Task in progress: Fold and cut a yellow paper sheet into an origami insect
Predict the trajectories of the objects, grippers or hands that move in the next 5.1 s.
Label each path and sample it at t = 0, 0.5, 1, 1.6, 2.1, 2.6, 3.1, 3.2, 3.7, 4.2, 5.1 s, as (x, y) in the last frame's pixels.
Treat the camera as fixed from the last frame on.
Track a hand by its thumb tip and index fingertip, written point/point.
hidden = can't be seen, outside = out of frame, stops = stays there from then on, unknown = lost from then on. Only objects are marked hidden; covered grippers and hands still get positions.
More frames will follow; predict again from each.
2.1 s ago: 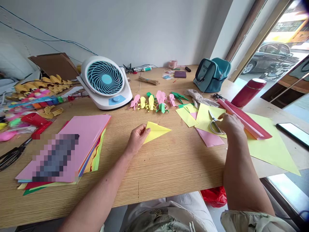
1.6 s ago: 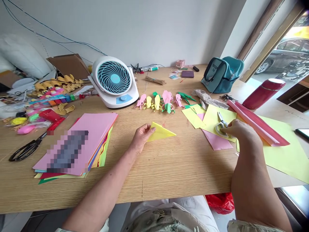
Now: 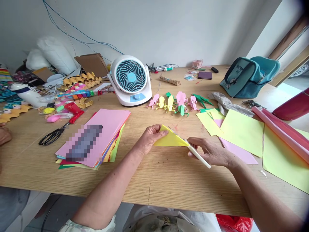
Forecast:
folded yellow paper: (170, 139) (171, 140) (172, 141) (171, 141) (173, 144) (174, 144) (172, 140) (172, 140) (173, 140) (175, 141) (174, 147)
white-handled scissors: (190, 148) (189, 145) (189, 144) (189, 143) (189, 142) (189, 143) (197, 132) (198, 132) (199, 132) (204, 137) (204, 137)
left hand: (169, 132)/(168, 134) (172, 135)/(169, 136) (173, 135)/(169, 136) (172, 135)/(168, 137) (173, 137)/(168, 140) (173, 138)/(170, 140) (173, 137)/(168, 138) (173, 136)/(168, 137) (174, 135)/(169, 134) (176, 139)/(172, 136) (181, 143)/(177, 146)
right hand: (186, 154)/(190, 154) (186, 153)/(192, 153) (188, 151)/(196, 152) (188, 150)/(197, 152) (191, 148)/(197, 151) (191, 148)/(198, 151) (198, 137)/(204, 141) (199, 137)/(204, 139) (199, 135)/(202, 135) (193, 132)/(190, 137) (182, 146)/(183, 150)

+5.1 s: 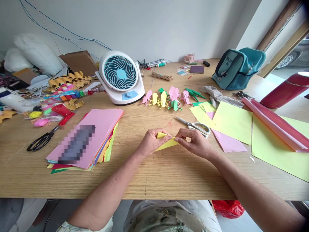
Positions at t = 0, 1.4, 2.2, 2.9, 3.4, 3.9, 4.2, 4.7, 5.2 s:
folded yellow paper: (168, 142) (174, 120) (171, 121) (165, 135) (164, 136) (171, 143) (174, 136) stops
left hand: (174, 137)/(170, 140) (164, 126)/(161, 132) (154, 120)/(153, 127) (163, 126)/(158, 132) (161, 124)/(159, 132) (169, 130)/(173, 132) (180, 149)/(171, 120) (178, 144)/(174, 124) (163, 126)/(170, 124)
right hand: (175, 140)/(176, 144) (190, 120)/(193, 129) (189, 121)/(193, 132) (184, 129)/(184, 139) (180, 134)/(180, 140) (176, 142)/(172, 133) (179, 131)/(178, 126) (179, 136)/(176, 126) (180, 137)/(177, 126)

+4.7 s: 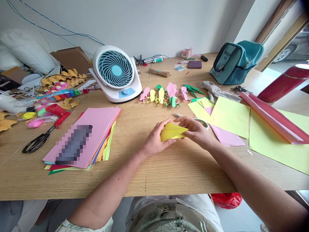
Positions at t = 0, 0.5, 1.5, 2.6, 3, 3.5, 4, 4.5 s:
folded yellow paper: (172, 131) (171, 133) (171, 132) (176, 140) (179, 139) (179, 140) (179, 139) (175, 140)
left hand: (177, 140)/(172, 120) (161, 123)/(168, 120) (164, 128)/(161, 122) (171, 142)/(178, 139) (170, 142)/(180, 138) (170, 144)/(180, 140) (170, 144)/(177, 142) (171, 144)/(177, 142)
right hand: (178, 132)/(175, 123) (179, 133)/(175, 123) (184, 124)/(182, 117) (176, 131)/(182, 109) (181, 135)/(184, 112) (184, 133)/(177, 120) (182, 132)/(181, 130) (179, 141)/(176, 135)

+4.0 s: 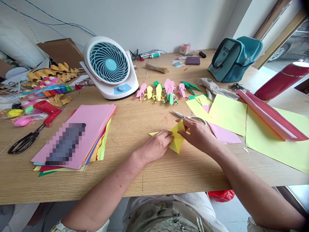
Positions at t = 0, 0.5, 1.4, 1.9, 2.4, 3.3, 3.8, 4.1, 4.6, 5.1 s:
left hand: (167, 143)/(174, 140) (168, 142)/(175, 140) (168, 142)/(175, 139) (169, 142)/(175, 140) (167, 143)/(175, 137) (167, 142)/(176, 133) stops
right hand: (180, 131)/(178, 129) (177, 139)/(173, 133) (181, 134)/(175, 128) (185, 137)/(173, 133) (182, 137)/(174, 137) (183, 139)/(175, 141) (186, 140)/(177, 142) (186, 141)/(177, 141) (186, 142)/(176, 142) (186, 144)/(177, 143)

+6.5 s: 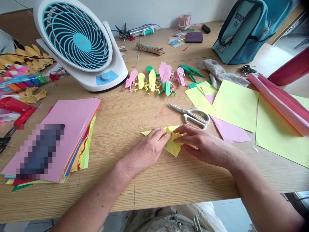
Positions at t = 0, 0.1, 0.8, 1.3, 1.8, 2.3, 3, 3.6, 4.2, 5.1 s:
left hand: (164, 144)/(174, 137) (165, 145)/(173, 134) (165, 142)/(173, 131) (164, 143)/(172, 131) (164, 142)/(173, 131) (165, 143)/(174, 131) (178, 153)/(174, 133) stops
right hand: (184, 145)/(174, 146) (184, 145)/(175, 146) (185, 145)/(174, 147) (184, 147)/(175, 147) (183, 146)/(175, 147) (185, 146)/(174, 147) (184, 146)/(173, 147) (183, 147)/(171, 146) (183, 152)/(172, 146) (185, 160)/(172, 155)

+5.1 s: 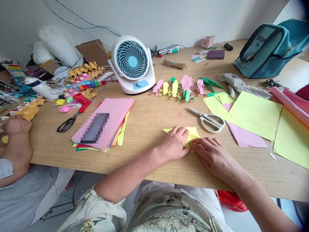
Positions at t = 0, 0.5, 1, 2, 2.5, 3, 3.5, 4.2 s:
left hand: (192, 147)/(190, 135) (185, 146)/(190, 138) (184, 145)/(191, 136) (183, 144)/(190, 135) (185, 145)/(189, 135) (185, 141)/(188, 132) (187, 144)/(190, 136) (189, 143)/(189, 132)

